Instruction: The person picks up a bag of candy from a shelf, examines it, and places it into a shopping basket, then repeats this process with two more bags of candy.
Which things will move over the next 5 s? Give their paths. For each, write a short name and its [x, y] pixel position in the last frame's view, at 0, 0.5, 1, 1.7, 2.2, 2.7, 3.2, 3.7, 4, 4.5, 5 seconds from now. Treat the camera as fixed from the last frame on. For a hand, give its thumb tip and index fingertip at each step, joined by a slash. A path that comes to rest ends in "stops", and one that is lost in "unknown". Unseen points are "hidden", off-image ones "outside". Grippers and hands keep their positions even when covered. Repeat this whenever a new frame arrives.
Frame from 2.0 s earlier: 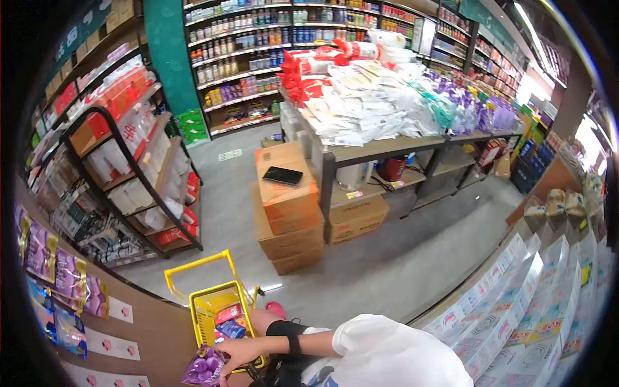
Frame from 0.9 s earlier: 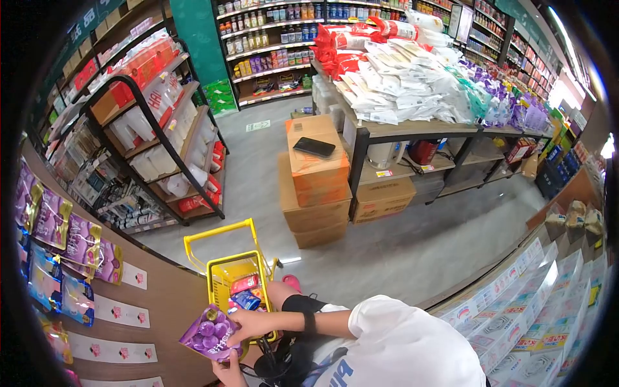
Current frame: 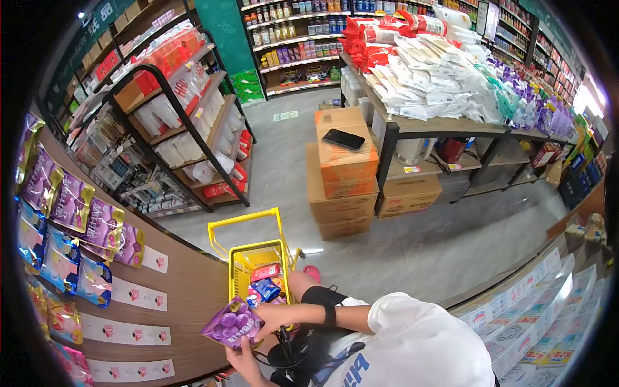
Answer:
purple grape candy bag: [233, 324] [224, 316] [226, 314] [233, 307] [245, 308] [264, 286] [275, 291] stops
left hand: [243, 337]/[235, 332] [243, 338]/[237, 335] [244, 337]/[241, 334] [239, 335]/[248, 339] [235, 336]/[244, 334] [228, 345]/[230, 340] [252, 351]/[254, 349] [254, 350]/[256, 348] [275, 347]/[267, 341] [281, 343]/[271, 341] [278, 342]/[268, 340]
right hand: [257, 341]/[249, 330] [257, 338]/[252, 325] [255, 335]/[253, 325] [257, 320]/[252, 311] [254, 306]/[256, 307] [262, 287]/[262, 288] [275, 293]/[277, 295] [287, 299]/[283, 292] [292, 314]/[280, 298] [297, 302]/[294, 285] [295, 301]/[290, 282]

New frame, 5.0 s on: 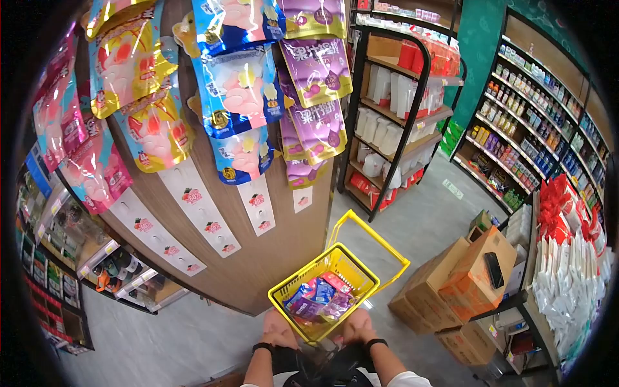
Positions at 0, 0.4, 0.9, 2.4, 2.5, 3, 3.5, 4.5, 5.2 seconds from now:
purple grape candy bag: [305, 169] [305, 169] [305, 169] [305, 169] [305, 169] [305, 169] [308, 170] [323, 266] [322, 343]
left hand: [295, 344]/[286, 330] [294, 343]/[284, 330] [293, 343]/[285, 331] [290, 336]/[280, 329] [289, 333]/[280, 327] [314, 223]/[295, 204] [308, 200]/[289, 180] [320, 284]/[317, 265] [313, 344]/[313, 334]
right hand: [346, 335]/[357, 318] [348, 335]/[359, 317] [349, 333]/[359, 314] [355, 322]/[356, 319] [355, 324]/[356, 322] [339, 229]/[336, 219] [325, 178]/[333, 165] [343, 283]/[345, 281] [337, 332]/[335, 321]

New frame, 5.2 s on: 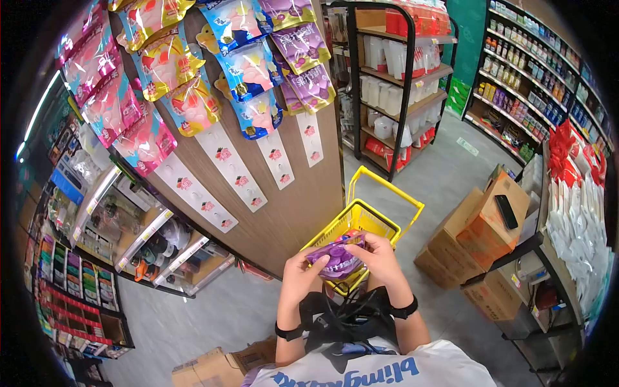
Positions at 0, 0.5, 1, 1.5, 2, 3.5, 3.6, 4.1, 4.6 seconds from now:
purple grape candy bag: [336, 259] [334, 267] [330, 268] [332, 268] [328, 266] [330, 270] [330, 270] [332, 270] [326, 268]
left hand: [327, 257]/[327, 250] [329, 266]/[328, 260] [325, 265]/[324, 260] [325, 264]/[322, 260] [318, 263]/[315, 258] [322, 267]/[318, 264] [324, 268]/[319, 264] [321, 267]/[318, 264] [317, 266]/[314, 263]
right hand: [348, 250]/[346, 241] [342, 265]/[342, 258] [341, 266]/[338, 259] [342, 264]/[342, 256] [347, 257]/[348, 250] [339, 271]/[338, 261] [339, 271]/[338, 261] [341, 268]/[341, 259] [345, 262]/[345, 254]

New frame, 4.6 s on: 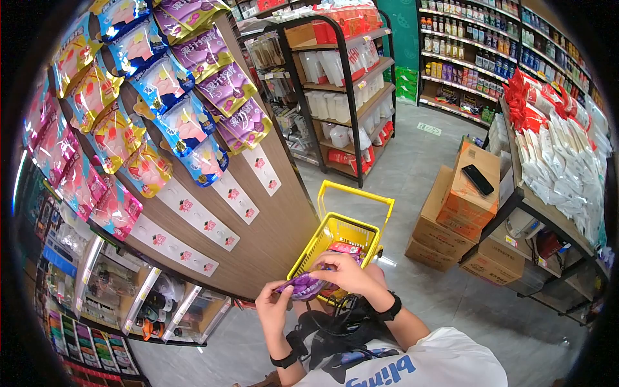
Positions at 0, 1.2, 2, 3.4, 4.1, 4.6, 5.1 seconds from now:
right hand: [312, 277]/[311, 270] [314, 273]/[321, 270] [315, 272]/[320, 269] [318, 269]/[323, 265] [318, 271]/[323, 266] [319, 270]/[324, 266] [317, 271]/[319, 265]

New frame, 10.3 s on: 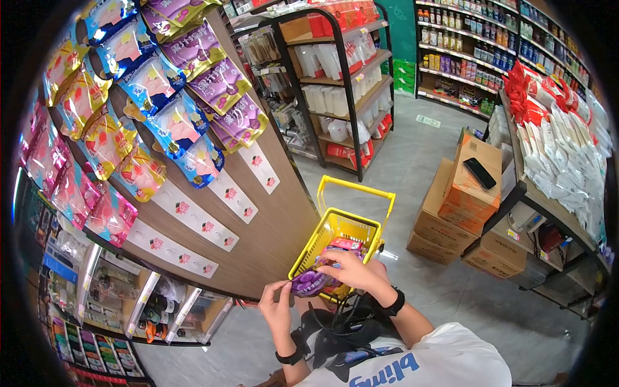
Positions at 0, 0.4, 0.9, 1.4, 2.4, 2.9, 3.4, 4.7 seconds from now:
purple grape candy bag: [310, 283] [310, 282] [315, 279] [312, 280] [327, 272] [341, 277] [333, 277] [333, 277]
left hand: [287, 284]/[284, 283] [287, 285]/[284, 284] [293, 285]/[291, 283] [291, 284]/[289, 283] [314, 270]/[311, 270] [326, 292]/[323, 291] [292, 252]/[292, 250] [245, 149]/[247, 144]
right hand: [320, 270]/[318, 261] [321, 271]/[323, 264] [325, 269]/[327, 262] [324, 271]/[326, 264] [332, 276]/[335, 266] [334, 272]/[336, 265] [328, 267]/[328, 260] [267, 124]/[272, 118]

